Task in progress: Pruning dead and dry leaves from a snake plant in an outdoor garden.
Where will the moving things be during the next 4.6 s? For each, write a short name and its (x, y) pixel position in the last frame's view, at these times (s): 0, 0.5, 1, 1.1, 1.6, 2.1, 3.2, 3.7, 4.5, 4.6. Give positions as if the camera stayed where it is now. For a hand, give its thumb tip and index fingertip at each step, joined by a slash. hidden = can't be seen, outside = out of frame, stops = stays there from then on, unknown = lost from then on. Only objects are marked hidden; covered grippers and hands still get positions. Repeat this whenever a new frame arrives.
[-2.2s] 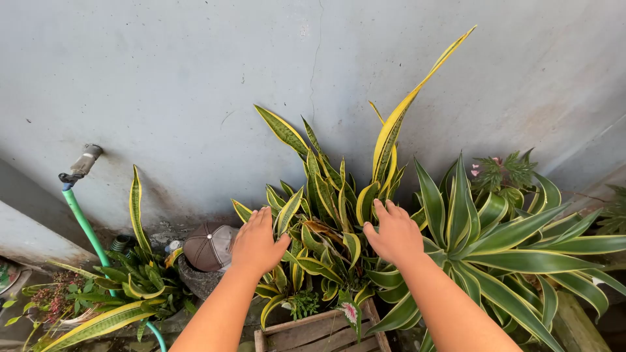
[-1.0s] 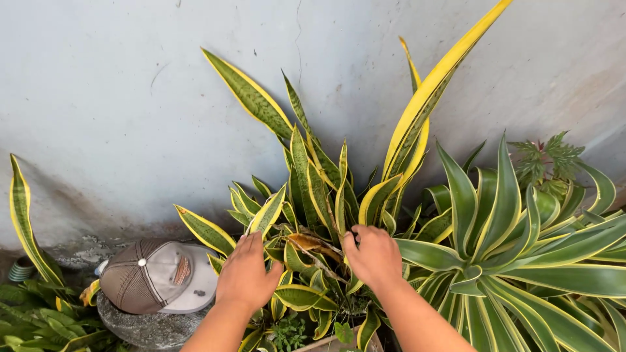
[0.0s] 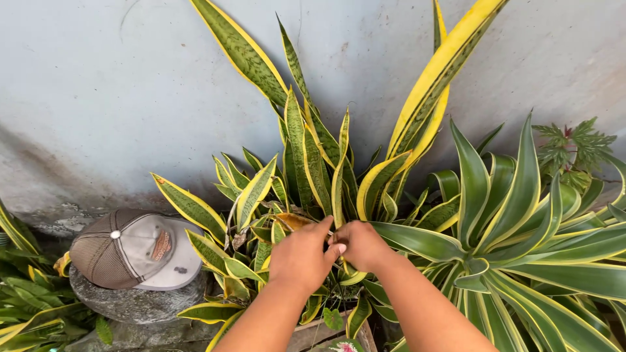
long dry tan-orange leaf: (335, 238) (352, 244) (347, 251) (347, 250) (350, 239) (369, 210) (337, 115) outside (189, 103) (213, 155)
left hand: (337, 248)/(326, 218) (343, 249)/(354, 245) (341, 252)/(348, 249) (345, 251)/(349, 247) (351, 234)/(357, 242) (370, 192)/(375, 209) (336, 129)/(341, 143) outside outside (9, 133)/(25, 127)
right hand: (343, 252)/(335, 248) (351, 250)/(350, 258) (349, 260)/(351, 259) (354, 260)/(353, 253) (340, 246)/(338, 265) (353, 222)/(355, 245) (374, 165)/(367, 102) (392, 172)/(394, 176) (387, 153)/(392, 159) (386, 165)/(386, 175)

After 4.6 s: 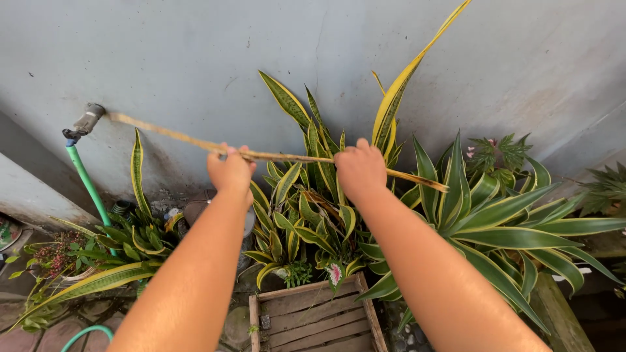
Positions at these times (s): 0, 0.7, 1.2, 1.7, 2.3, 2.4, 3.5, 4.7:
long dry tan-orange leaf: (284, 156) (283, 177) (278, 183) (237, 204) (204, 250) (186, 277) (159, 346) (209, 324)
left hand: (227, 147)/(222, 146) (237, 174)/(233, 180) (227, 181)/(223, 184) (184, 209)/(178, 213) (146, 262)/(138, 271) (128, 292)/(118, 303) outside (296, 227)/(288, 214)
right hand: (347, 162)/(347, 166) (343, 179)/(339, 178) (332, 175)/(329, 181) (286, 193)/(288, 192) (252, 233)/(255, 228) (233, 252)/(235, 249) (195, 309)/(191, 296) (340, 229)/(343, 215)

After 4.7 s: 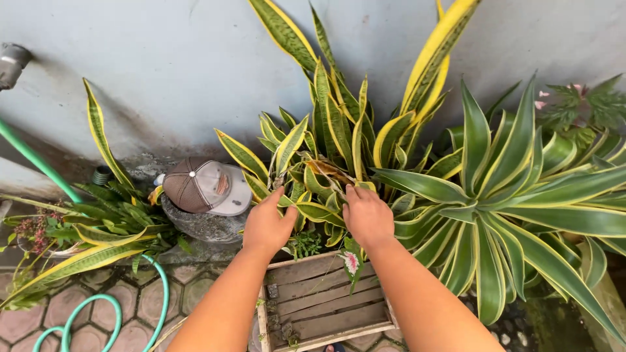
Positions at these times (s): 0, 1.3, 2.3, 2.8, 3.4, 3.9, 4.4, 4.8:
long dry pale beige leaf: (333, 170) (337, 180) (348, 168) (353, 120) (254, 146) (273, 166) (295, 173) (298, 180)
left hand: (290, 208)/(280, 189) (340, 185)/(321, 171) (346, 152)/(350, 156) (348, 30)/(352, 33) (84, 107)/(93, 113) (128, 167)/(43, 161) (264, 182)/(267, 167) (271, 193)/(268, 184)
right hand: (346, 204)/(350, 186) (343, 186)/(340, 197) (342, 175)/(351, 188) (347, 163)/(347, 159) (324, 167)/(325, 166) (318, 163)/(323, 169) (346, 166)/(351, 168) (347, 179)/(353, 176)

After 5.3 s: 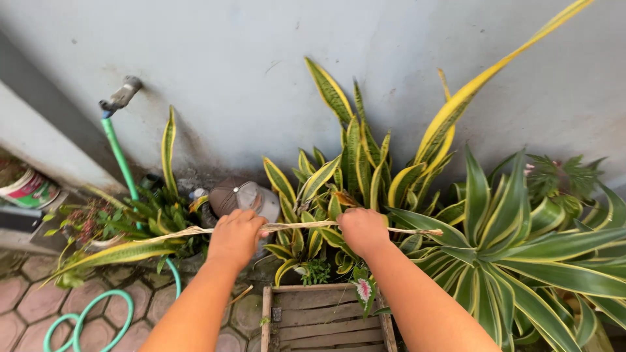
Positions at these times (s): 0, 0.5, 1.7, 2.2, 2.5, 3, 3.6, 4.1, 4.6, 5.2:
long dry pale beige leaf: (293, 226) (194, 250) (201, 336) stops
left hand: (262, 234)/(262, 225) (142, 278)/(139, 268) (133, 336)/(127, 321) (143, 317)/(139, 299) (115, 290)/(107, 270) (150, 246)/(142, 222) (316, 218)/(314, 199) (311, 211)/(311, 195) (287, 201)/(288, 191) (276, 200)/(281, 190)
right hand: (349, 223)/(352, 230) (237, 222)/(242, 231) (196, 295)/(190, 274) (206, 285)/(202, 266) (192, 261)/(190, 241) (224, 219)/(224, 201) (361, 224)/(363, 207) (360, 221)/(361, 207) (304, 202)/(305, 195) (283, 188)/(299, 185)

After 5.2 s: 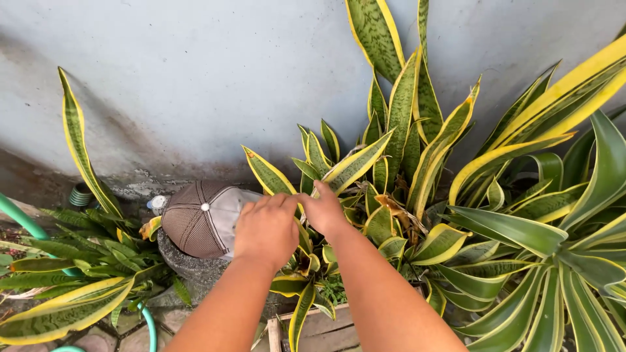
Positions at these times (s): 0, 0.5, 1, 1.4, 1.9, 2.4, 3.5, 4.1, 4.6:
twisted dry grey-brown leaf: (311, 196) (307, 196) (303, 186) (322, 169) (361, 112) (263, 102) (334, 201) (232, 280) outside
left hand: (289, 220)/(295, 201) (306, 196)/(288, 166) (307, 185)/(308, 185) (323, 145)/(317, 140) outside unknown
right hand: (295, 193)/(316, 182) (307, 192)/(294, 197) (293, 217)/(294, 210) (320, 190)/(316, 188) (351, 179)/(350, 177) (426, 181)/(411, 184) (449, 215)/(438, 198) (329, 285)/(326, 242) outside

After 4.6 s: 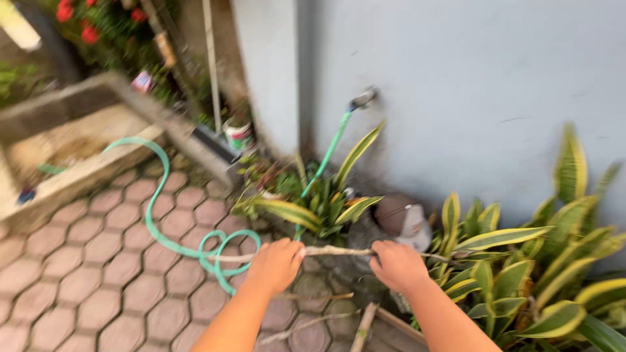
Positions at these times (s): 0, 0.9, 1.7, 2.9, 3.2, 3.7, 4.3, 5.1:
twisted dry grey-brown leaf: (335, 251) (281, 270) hidden hidden hidden hidden hidden hidden
left hand: (300, 253)/(298, 251) (240, 263)/(243, 249) (381, 235)/(384, 216) (480, 267)/(473, 240) (499, 276)/(498, 248) (486, 264)/(486, 242) (456, 263)/(453, 264) (451, 277)/(449, 267)
right hand: (374, 258)/(379, 253) (307, 262)/(308, 245) (469, 290)/(479, 271) (589, 334)/(606, 314) (613, 351)/outside (595, 343)/(611, 329) (475, 276)/(476, 265) (460, 280)/(465, 273)

